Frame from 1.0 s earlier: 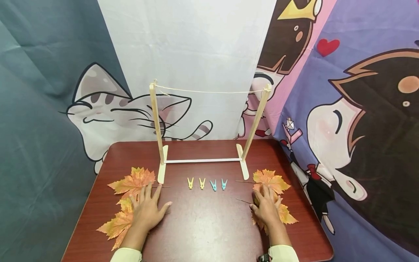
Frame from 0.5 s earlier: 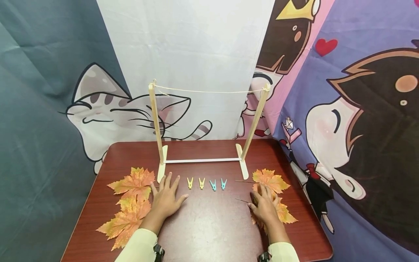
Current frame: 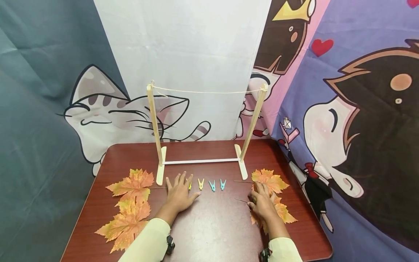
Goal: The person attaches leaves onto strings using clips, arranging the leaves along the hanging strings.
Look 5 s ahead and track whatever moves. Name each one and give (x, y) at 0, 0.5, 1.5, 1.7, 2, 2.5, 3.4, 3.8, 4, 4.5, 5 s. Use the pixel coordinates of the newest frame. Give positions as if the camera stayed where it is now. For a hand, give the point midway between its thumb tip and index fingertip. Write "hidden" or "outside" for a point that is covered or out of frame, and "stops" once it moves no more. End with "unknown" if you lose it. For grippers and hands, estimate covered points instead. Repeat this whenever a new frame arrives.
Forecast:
blue clothespin: (223, 185) (223, 185) (223, 185) (223, 185) (223, 185) (223, 185) (226, 180) (227, 177) (229, 175) (228, 170) (229, 174)
left hand: (196, 185) (208, 180) (219, 180) (222, 182) (223, 183) (224, 185) (223, 182) (225, 178) (226, 175) (229, 167) (230, 169)
right hand: (249, 201) (247, 204) (248, 205) (248, 205) (248, 204) (248, 205) (250, 204) (251, 198) (251, 196) (251, 191) (252, 188)

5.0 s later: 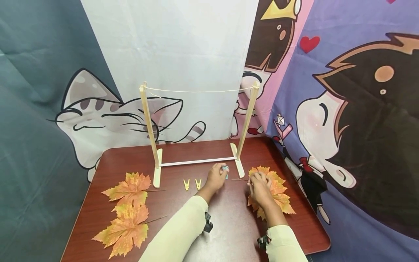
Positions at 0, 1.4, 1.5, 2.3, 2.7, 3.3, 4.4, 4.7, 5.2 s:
blue clothespin: (226, 172) (231, 145) (231, 143) (232, 118) (238, 106) (239, 85) (236, 84) (237, 85) (238, 89)
orange maple leaf: (274, 199) (259, 189) (258, 187) (252, 177) (247, 172) (246, 156) (236, 138) (236, 136) (234, 133)
left hand: (227, 168) (232, 140) (233, 138) (235, 113) (240, 97) (241, 76) (239, 74) (239, 77) (239, 79)
right hand: (249, 185) (247, 168) (246, 166) (242, 155) (241, 150) (242, 135) (239, 115) (239, 113) (238, 111)

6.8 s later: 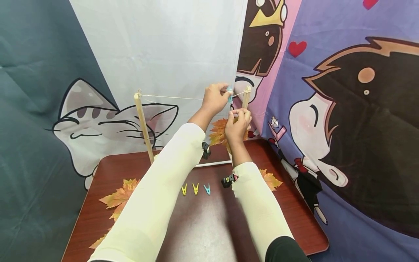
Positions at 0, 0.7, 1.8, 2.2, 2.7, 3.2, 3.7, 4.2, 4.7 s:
left hand: (231, 87) (232, 87) (225, 111) (218, 131) (215, 150) (211, 163) (209, 174) (208, 181) (207, 185)
right hand: (231, 112) (230, 113) (227, 126) (228, 137) (232, 149) (236, 162) (239, 172) (241, 179) (240, 182)

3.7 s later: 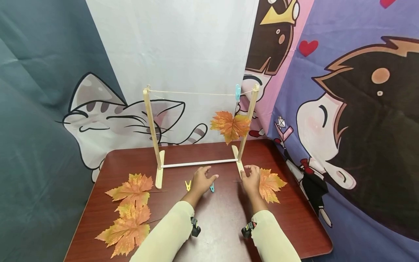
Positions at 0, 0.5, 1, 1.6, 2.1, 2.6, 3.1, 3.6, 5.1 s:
orange maple leaf: (269, 183) (269, 183) (269, 183) (269, 183) (269, 183) (267, 181) (269, 185) (271, 188) (263, 191)
left hand: (214, 172) (213, 178) (212, 182) (212, 187) (212, 187) (212, 188) (212, 185) (212, 183) (217, 180)
right hand: (243, 171) (245, 178) (244, 181) (244, 181) (245, 182) (245, 183) (246, 183) (247, 182) (242, 178)

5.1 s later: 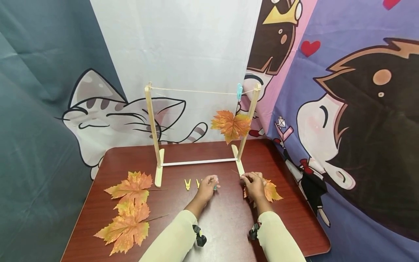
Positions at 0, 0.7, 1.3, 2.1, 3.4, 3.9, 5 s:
blue clothespin: (215, 186) (214, 161) (216, 146) (220, 120) (226, 86) stops
orange maple leaf: (264, 190) (256, 186) (248, 180) (233, 168) (223, 148) (221, 140) (220, 139)
left hand: (217, 179) (217, 154) (219, 139) (224, 115) (230, 77) stops
right hand: (242, 178) (238, 167) (237, 157) (230, 147) (224, 128) (224, 120) (223, 120)

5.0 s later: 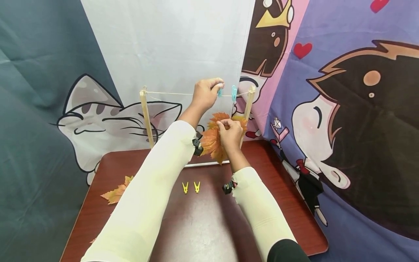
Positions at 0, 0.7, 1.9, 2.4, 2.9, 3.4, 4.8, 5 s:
orange maple leaf: (216, 141) (214, 136) (213, 132) (213, 133) (214, 130) stops
left hand: (224, 82) (224, 86) (223, 88) (222, 88) (222, 87) (221, 83) (208, 125) (203, 134)
right hand: (218, 122) (217, 115) (217, 112) (217, 111) (217, 110) (221, 110) (217, 126) (213, 133)

